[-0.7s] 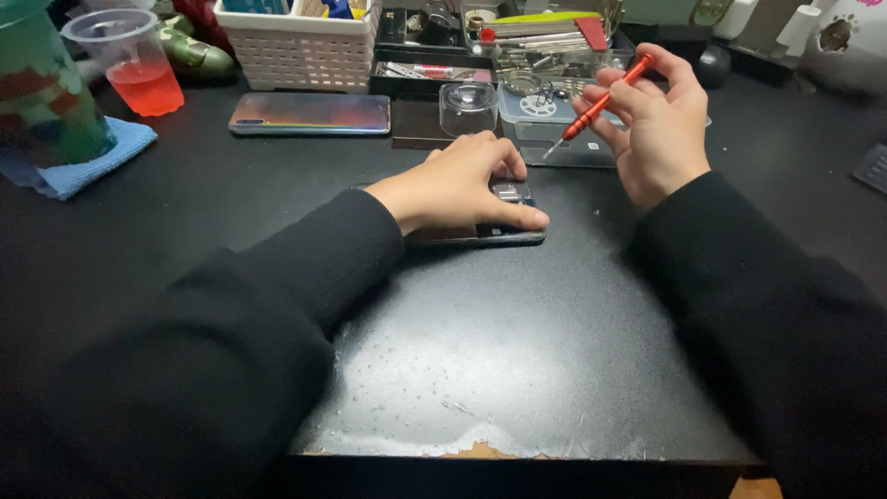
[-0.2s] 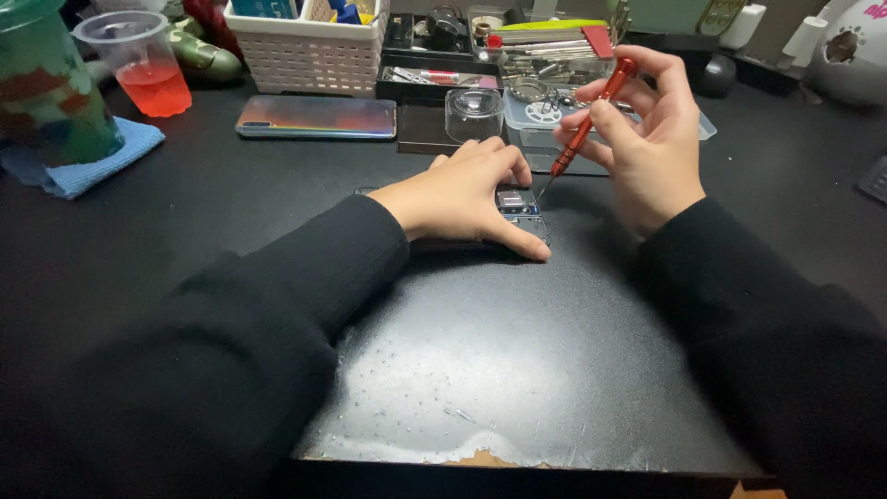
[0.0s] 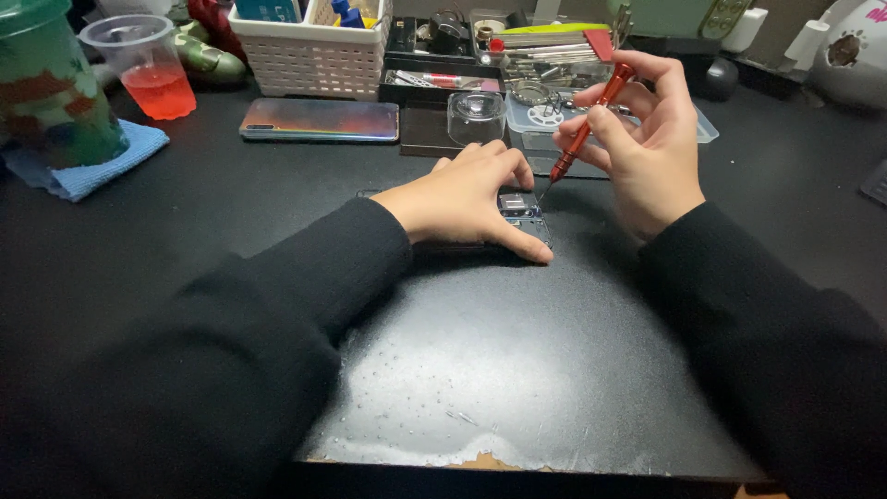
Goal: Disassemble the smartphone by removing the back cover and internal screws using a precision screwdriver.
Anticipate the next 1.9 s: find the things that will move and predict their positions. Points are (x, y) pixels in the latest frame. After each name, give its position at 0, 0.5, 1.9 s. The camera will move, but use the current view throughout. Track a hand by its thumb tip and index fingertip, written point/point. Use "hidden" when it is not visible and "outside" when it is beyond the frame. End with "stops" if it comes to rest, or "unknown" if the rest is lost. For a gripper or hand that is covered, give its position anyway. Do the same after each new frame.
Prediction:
right hand: (588, 105)/(611, 62) (588, 105)/(609, 60) (557, 122)/(586, 50)

